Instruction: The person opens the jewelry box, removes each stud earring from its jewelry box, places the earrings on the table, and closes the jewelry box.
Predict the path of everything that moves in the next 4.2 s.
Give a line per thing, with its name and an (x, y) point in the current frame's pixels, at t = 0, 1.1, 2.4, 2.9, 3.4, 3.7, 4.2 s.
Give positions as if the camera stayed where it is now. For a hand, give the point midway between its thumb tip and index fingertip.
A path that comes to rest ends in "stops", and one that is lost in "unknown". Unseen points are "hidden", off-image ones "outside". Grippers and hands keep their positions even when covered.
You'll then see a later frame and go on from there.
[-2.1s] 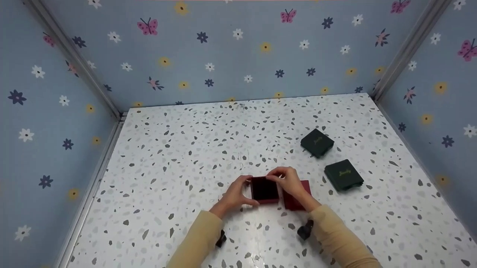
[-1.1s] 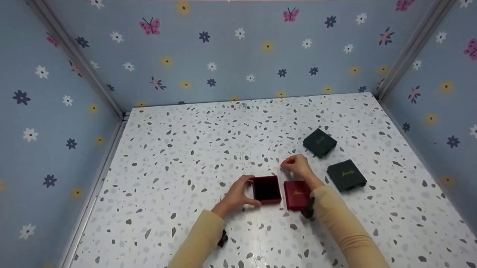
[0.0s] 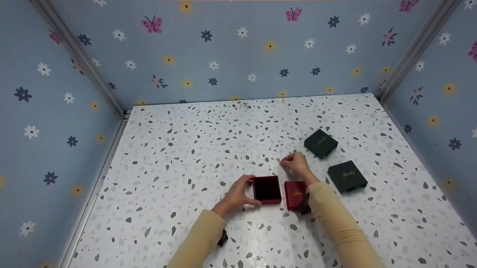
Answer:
red jewelry box lid: (298, 196) (298, 196) (298, 196) (294, 194) (282, 190) (277, 189) (270, 187)
right hand: (277, 159) (283, 176) (289, 193) (285, 190) (275, 187) (269, 185) (262, 184)

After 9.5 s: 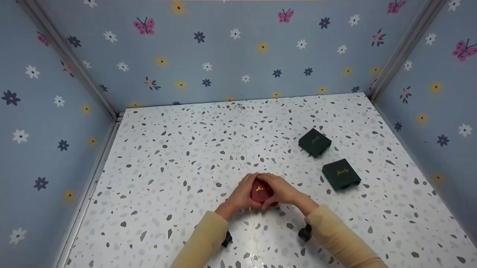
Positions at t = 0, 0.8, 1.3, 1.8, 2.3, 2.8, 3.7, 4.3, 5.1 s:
red jewelry box base: (262, 194) (265, 196) (266, 195) (259, 192) (247, 183) (232, 176) (216, 163) (203, 159) (193, 159)
red jewelry box lid: (262, 190) (265, 189) (266, 189) (258, 186) (245, 178) (230, 171) (214, 159) (201, 155) (192, 155)
dark green jewelry box lid: (341, 173) (341, 173) (341, 173) (341, 173) (341, 173) (338, 172) (338, 172) (330, 174) (301, 180)
dark green jewelry box base: (341, 178) (341, 178) (341, 178) (341, 178) (341, 178) (338, 176) (338, 176) (329, 178) (300, 184)
left hand: (255, 185) (257, 187) (256, 187) (248, 184) (236, 175) (221, 169) (206, 157) (193, 153) (183, 154)
right hand: (253, 187) (261, 188) (283, 183) (304, 176) (320, 168) (327, 167) (330, 169) (322, 171) (294, 179)

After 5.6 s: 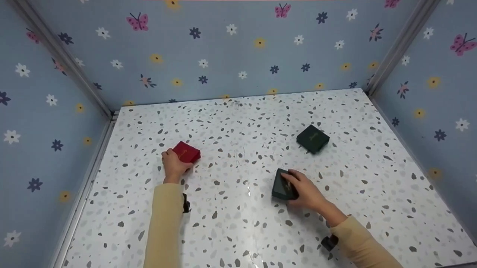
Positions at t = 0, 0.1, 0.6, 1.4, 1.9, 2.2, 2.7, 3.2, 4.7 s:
dark green jewelry box lid: (286, 185) (284, 186) (274, 190) stops
dark green jewelry box base: (285, 188) (282, 190) (273, 194) stops
left hand: (177, 154) (177, 154) (177, 154) (184, 143) (213, 153) (228, 163) (243, 181) (254, 191) (255, 189)
right hand: (279, 184) (276, 185) (268, 190) (265, 192) stops

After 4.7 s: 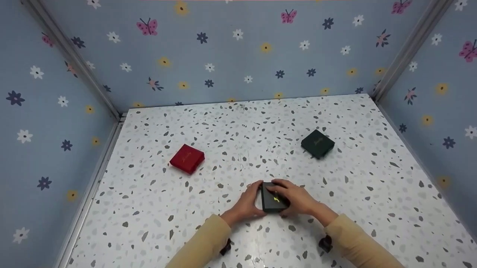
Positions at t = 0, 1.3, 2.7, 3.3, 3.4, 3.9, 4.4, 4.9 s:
dark green jewelry box lid: (276, 196) (276, 196) (289, 193) (304, 193) (306, 193) stops
right hand: (268, 197) (267, 196) (281, 194) (295, 193) (297, 193) (298, 196) (297, 196) (293, 191)

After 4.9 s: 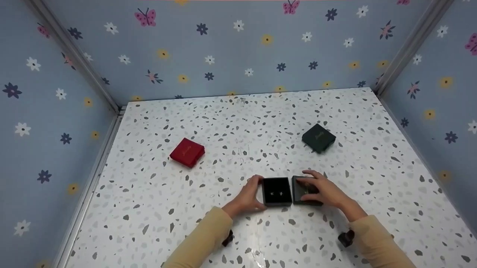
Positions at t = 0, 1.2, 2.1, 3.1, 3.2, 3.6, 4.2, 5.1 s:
right hand: (293, 185) (278, 186) (278, 190) (276, 190) stops

